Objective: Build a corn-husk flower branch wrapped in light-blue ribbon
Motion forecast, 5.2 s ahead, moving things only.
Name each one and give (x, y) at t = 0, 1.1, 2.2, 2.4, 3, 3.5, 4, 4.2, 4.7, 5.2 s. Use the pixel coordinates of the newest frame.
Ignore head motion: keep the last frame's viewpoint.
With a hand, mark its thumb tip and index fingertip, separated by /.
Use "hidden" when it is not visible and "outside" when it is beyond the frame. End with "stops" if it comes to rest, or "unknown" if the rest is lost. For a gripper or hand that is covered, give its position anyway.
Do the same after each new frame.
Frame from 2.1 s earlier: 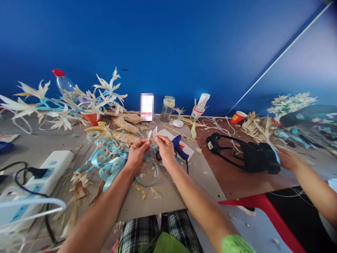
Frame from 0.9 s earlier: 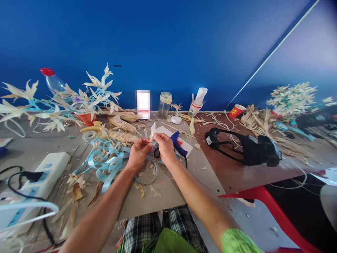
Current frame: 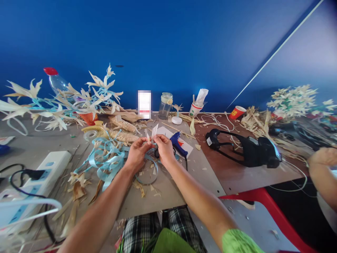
small pale corn-husk petal bundle: (154, 133) (155, 135) (156, 141) (155, 141) (156, 139) (154, 140) (154, 141) (155, 140) (158, 138) (157, 137)
left hand: (152, 143)/(149, 141) (153, 143)/(151, 142) (156, 144)/(154, 144) (155, 144)/(153, 144) (155, 144)/(153, 143) (152, 143)/(150, 142) (151, 143)/(150, 143) (152, 143)/(150, 142) (147, 138)/(142, 138) (151, 141)/(149, 142)
right hand: (155, 136)/(153, 138) (161, 131)/(157, 136) (158, 135)/(159, 140) (157, 135)/(157, 140) (158, 134)/(158, 138) (154, 136)/(154, 141) (154, 138)/(153, 144) (155, 138)/(154, 144) (159, 133)/(158, 139) (160, 132)/(159, 138)

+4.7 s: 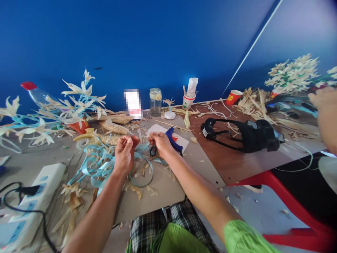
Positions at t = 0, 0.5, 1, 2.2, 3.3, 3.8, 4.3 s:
small pale corn-husk petal bundle: (150, 138) (147, 137) (150, 137) (153, 136) (158, 129) (161, 129) (155, 132)
left hand: (134, 140)/(131, 141) (141, 142)/(140, 143) (144, 143)/(141, 142) (149, 147)/(150, 150) (144, 144)/(145, 145) (145, 144)/(145, 145) (143, 144)/(142, 144)

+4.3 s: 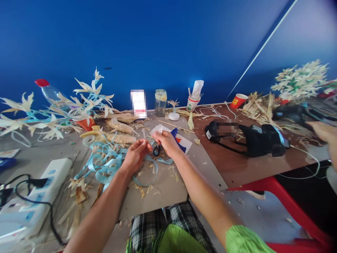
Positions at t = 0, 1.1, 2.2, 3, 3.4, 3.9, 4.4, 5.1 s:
small pale corn-husk petal bundle: (160, 131) (153, 138) (155, 137) (154, 138) (155, 138) (160, 133) (153, 135) (152, 136)
right hand: (154, 134)/(157, 140) (148, 140)/(151, 147) (149, 138)/(155, 143) (149, 138)/(154, 143) (148, 138)/(158, 143) (155, 131)/(157, 140) (149, 137)/(146, 138) (148, 138)/(155, 143)

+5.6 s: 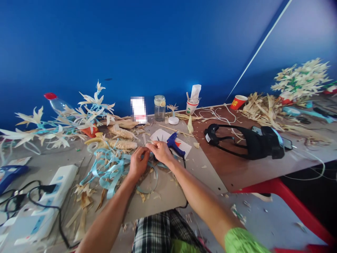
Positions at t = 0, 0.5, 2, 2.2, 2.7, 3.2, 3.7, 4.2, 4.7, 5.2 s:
small pale corn-husk petal bundle: (153, 144) (157, 139) (149, 146) (149, 144) (145, 142) (147, 146) (146, 145) (144, 143) (143, 142) (142, 141)
black-handled scissors: (156, 154) (156, 154) (156, 154) (156, 154) (156, 154) (156, 154) (156, 154) (152, 154) (156, 155) (152, 148)
left hand: (148, 152)/(150, 153) (147, 148)/(147, 151) (149, 150)/(149, 150) (148, 149)/(147, 151) (144, 148)/(143, 149) (146, 149)/(145, 150) (147, 152)/(150, 152) (147, 153)/(150, 152) (141, 148)/(142, 149) (140, 147)/(141, 149)
right hand: (148, 143)/(156, 150) (158, 134)/(156, 138) (149, 144)/(147, 146) (154, 140)/(152, 138) (169, 129)/(166, 135) (160, 136)/(161, 133) (164, 153)/(167, 150) (158, 156)/(163, 149) (157, 157)/(164, 150) unknown

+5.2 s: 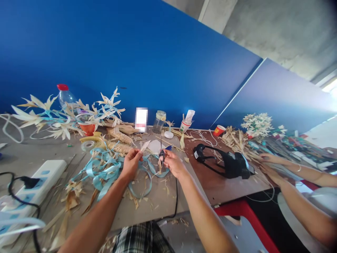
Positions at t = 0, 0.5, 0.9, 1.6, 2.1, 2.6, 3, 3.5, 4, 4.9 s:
small pale corn-husk petal bundle: (144, 147) (143, 146) (150, 148) (151, 152) (152, 152) (152, 152) (152, 153) (152, 153) (152, 153) (143, 146)
black-handled scissors: (156, 153) (156, 144) (161, 142) (159, 143) (158, 145) (158, 146) (158, 146) (157, 147) (159, 145) (152, 154)
left hand: (143, 151)/(141, 154) (141, 150)/(139, 153) (147, 153)/(144, 156) (151, 156)/(148, 158) (152, 157)/(149, 160) (152, 157)/(149, 161) (152, 159)/(150, 162) (152, 159)/(150, 162) (151, 157)/(149, 162) (143, 152)/(142, 157)

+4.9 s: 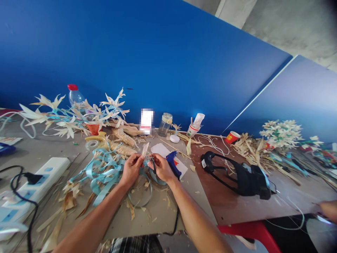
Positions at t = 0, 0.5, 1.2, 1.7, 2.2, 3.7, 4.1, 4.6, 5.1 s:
right hand: (147, 164)/(148, 157) (144, 165)/(146, 159) (145, 163)/(146, 158) (145, 162)/(146, 158) (143, 166)/(144, 159) (144, 165)/(144, 160) (145, 164)/(144, 158) (151, 162)/(153, 156) (153, 168)/(153, 160)

